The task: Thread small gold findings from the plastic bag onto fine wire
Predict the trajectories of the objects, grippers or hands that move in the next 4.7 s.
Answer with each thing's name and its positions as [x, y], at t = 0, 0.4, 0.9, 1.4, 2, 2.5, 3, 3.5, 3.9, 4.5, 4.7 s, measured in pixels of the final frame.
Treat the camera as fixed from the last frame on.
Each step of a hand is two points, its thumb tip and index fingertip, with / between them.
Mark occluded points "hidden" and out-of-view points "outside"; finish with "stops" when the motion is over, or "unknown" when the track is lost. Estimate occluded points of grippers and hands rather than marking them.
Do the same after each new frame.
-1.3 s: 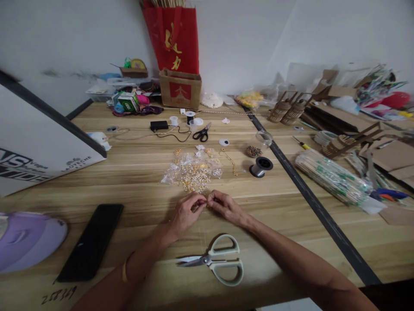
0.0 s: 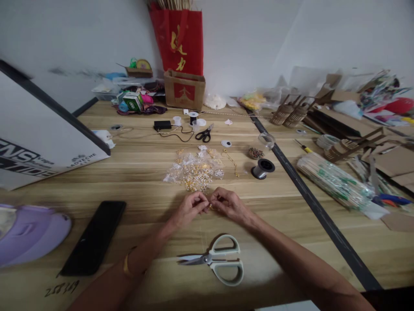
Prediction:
right hand: [212, 202]/[213, 204] [211, 202]/[212, 204] [210, 205]/[212, 206] [209, 201]/[211, 205] [210, 200]/[212, 204] [213, 197]/[214, 201] [215, 193]/[217, 198] [214, 194]/[215, 198] [212, 197]/[210, 196] [212, 201]/[209, 203] [212, 200]/[211, 203]

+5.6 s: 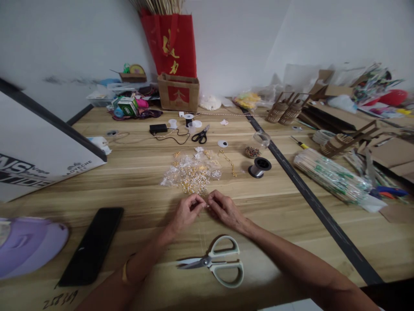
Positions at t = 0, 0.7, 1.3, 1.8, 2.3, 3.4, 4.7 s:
right hand: [209, 202]/[210, 206] [211, 201]/[210, 206] [210, 201]/[210, 206] [209, 204]/[208, 208] [208, 207]/[209, 212] [211, 204]/[209, 197] [207, 206]/[208, 208]

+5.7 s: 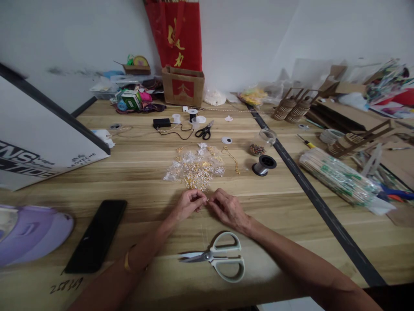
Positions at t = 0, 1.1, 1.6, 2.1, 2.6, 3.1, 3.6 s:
left hand: [210, 199]/[205, 202] [210, 203]/[208, 204] [209, 204]/[208, 206] [209, 205]/[206, 206] [209, 204]/[206, 205] [208, 200]/[206, 201] [202, 198]/[203, 196]
right hand: [211, 203]/[211, 205] [213, 201]/[213, 202] [213, 202]/[212, 205] [212, 203]/[211, 207] [211, 205]/[211, 209] [210, 206]/[205, 195] [214, 202]/[212, 202]

